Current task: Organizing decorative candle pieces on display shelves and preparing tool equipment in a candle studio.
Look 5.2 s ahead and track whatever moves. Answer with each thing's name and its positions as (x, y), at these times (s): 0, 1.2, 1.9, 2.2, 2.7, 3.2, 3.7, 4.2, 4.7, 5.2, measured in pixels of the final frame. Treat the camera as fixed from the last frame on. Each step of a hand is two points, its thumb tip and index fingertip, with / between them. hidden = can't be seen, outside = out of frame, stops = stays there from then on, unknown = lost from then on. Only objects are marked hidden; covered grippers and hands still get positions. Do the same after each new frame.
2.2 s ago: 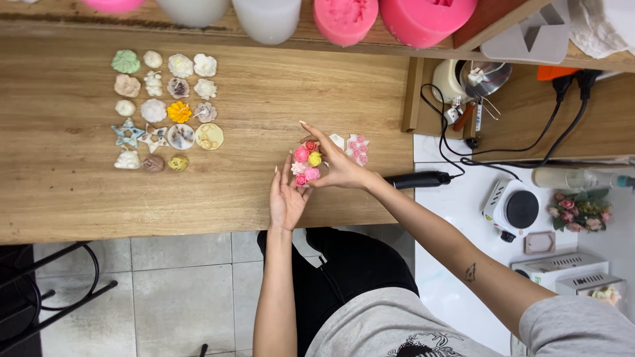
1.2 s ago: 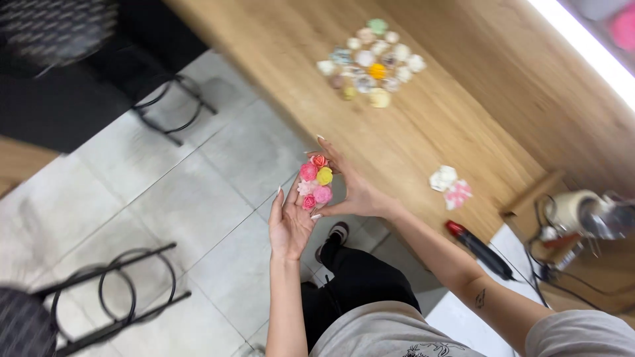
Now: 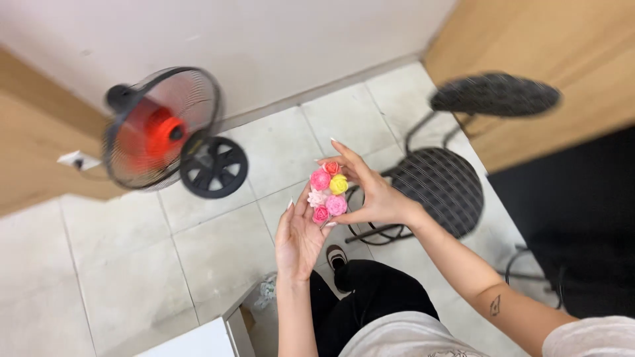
pink and yellow rose candle piece: (328, 192) outside outside outside outside outside outside outside outside outside
left hand: (289, 201)/(314, 179) outside outside outside outside outside outside outside outside outside
right hand: (333, 221)/(333, 140) outside outside outside outside outside unknown

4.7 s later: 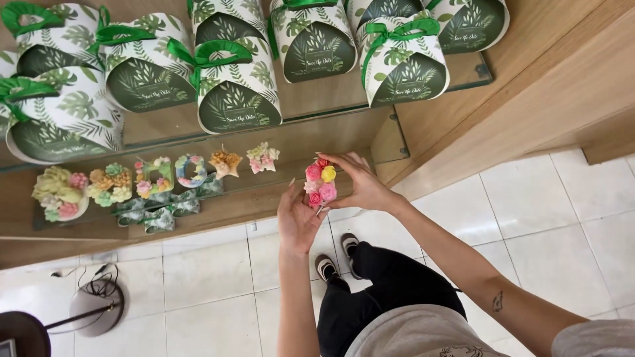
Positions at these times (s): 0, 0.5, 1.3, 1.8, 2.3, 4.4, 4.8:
pink and yellow rose candle piece: (320, 183) (311, 172) (298, 154) (299, 152) (299, 152) hidden hidden
left hand: (290, 186)/(313, 181) (278, 174)/(309, 173) (273, 180)/(305, 172) (277, 182)/(305, 176) (277, 185)/(304, 177) outside outside
right hand: (327, 210)/(319, 155) (317, 197)/(310, 144) (306, 175)/(295, 124) (307, 176)/(296, 120) (308, 176)/(298, 119) outside outside

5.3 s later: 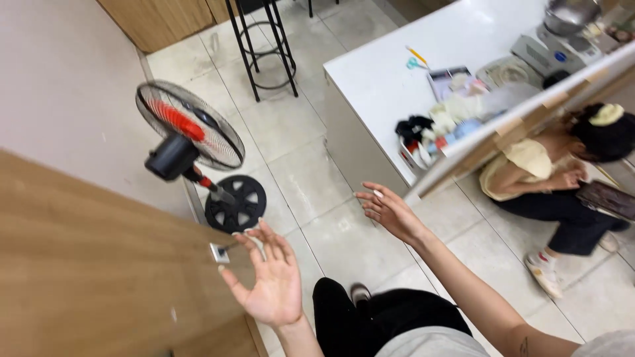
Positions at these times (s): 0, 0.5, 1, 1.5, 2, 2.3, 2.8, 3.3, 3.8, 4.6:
left hand: (221, 270)/(237, 236) (211, 54)/(226, 42) outside outside outside outside outside outside outside outside
right hand: (380, 194)/(364, 184) (295, 38)/(288, 37) outside/(351, 2) outside outside outside outside outside outside outside

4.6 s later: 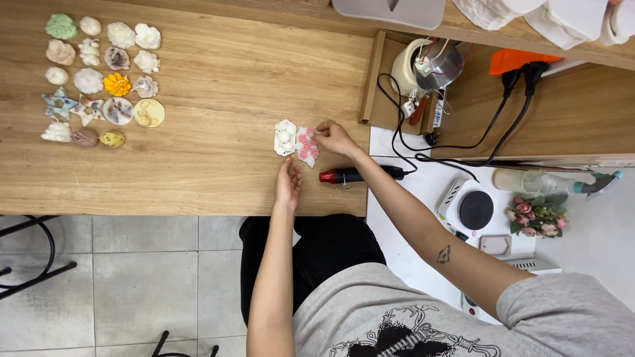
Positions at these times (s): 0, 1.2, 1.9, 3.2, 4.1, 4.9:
white hexagonal floral candle piece: (285, 138) (285, 139) (262, 205) outside outside outside
left hand: (288, 160)/(294, 157) (280, 168)/(278, 172) (241, 221)/(259, 208) outside outside outside
right hand: (311, 136)/(319, 129) (288, 126)/(283, 116) (260, 188)/(254, 181) outside outside outside

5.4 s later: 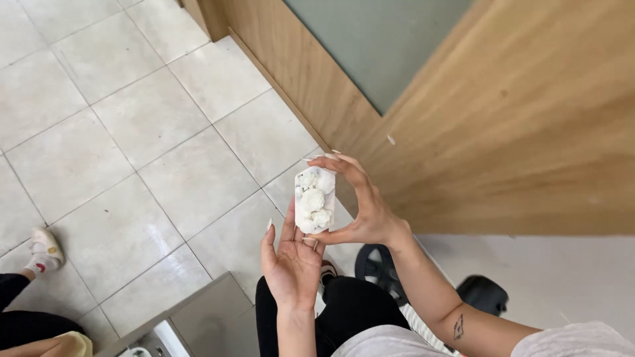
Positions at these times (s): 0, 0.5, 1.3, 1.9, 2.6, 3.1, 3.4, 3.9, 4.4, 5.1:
white hexagonal floral candle piece: (315, 199) (124, 43) outside outside outside outside outside outside outside outside
left hand: (270, 226)/(299, 198) (98, 78)/(135, 67) outside outside outside outside outside outside outside outside
right hand: (312, 237)/(331, 160) (112, 63)/outside outside outside outside outside outside outside outside outside

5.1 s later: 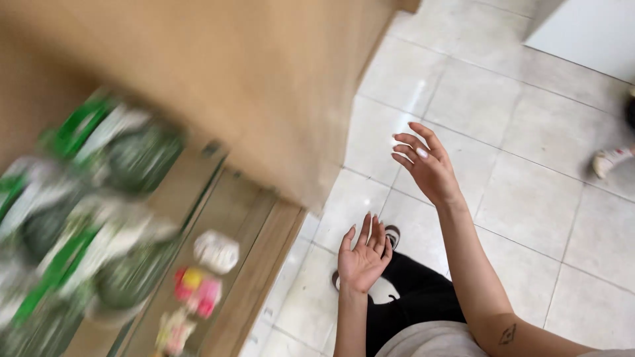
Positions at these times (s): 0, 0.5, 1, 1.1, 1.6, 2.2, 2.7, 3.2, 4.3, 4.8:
left hand: (354, 229)/(367, 216) (467, 122)/(479, 120) outside outside outside outside outside outside outside outside
right hand: (421, 154)/(413, 124) (632, 91)/(626, 78) outside outside outside outside outside outside outside outside

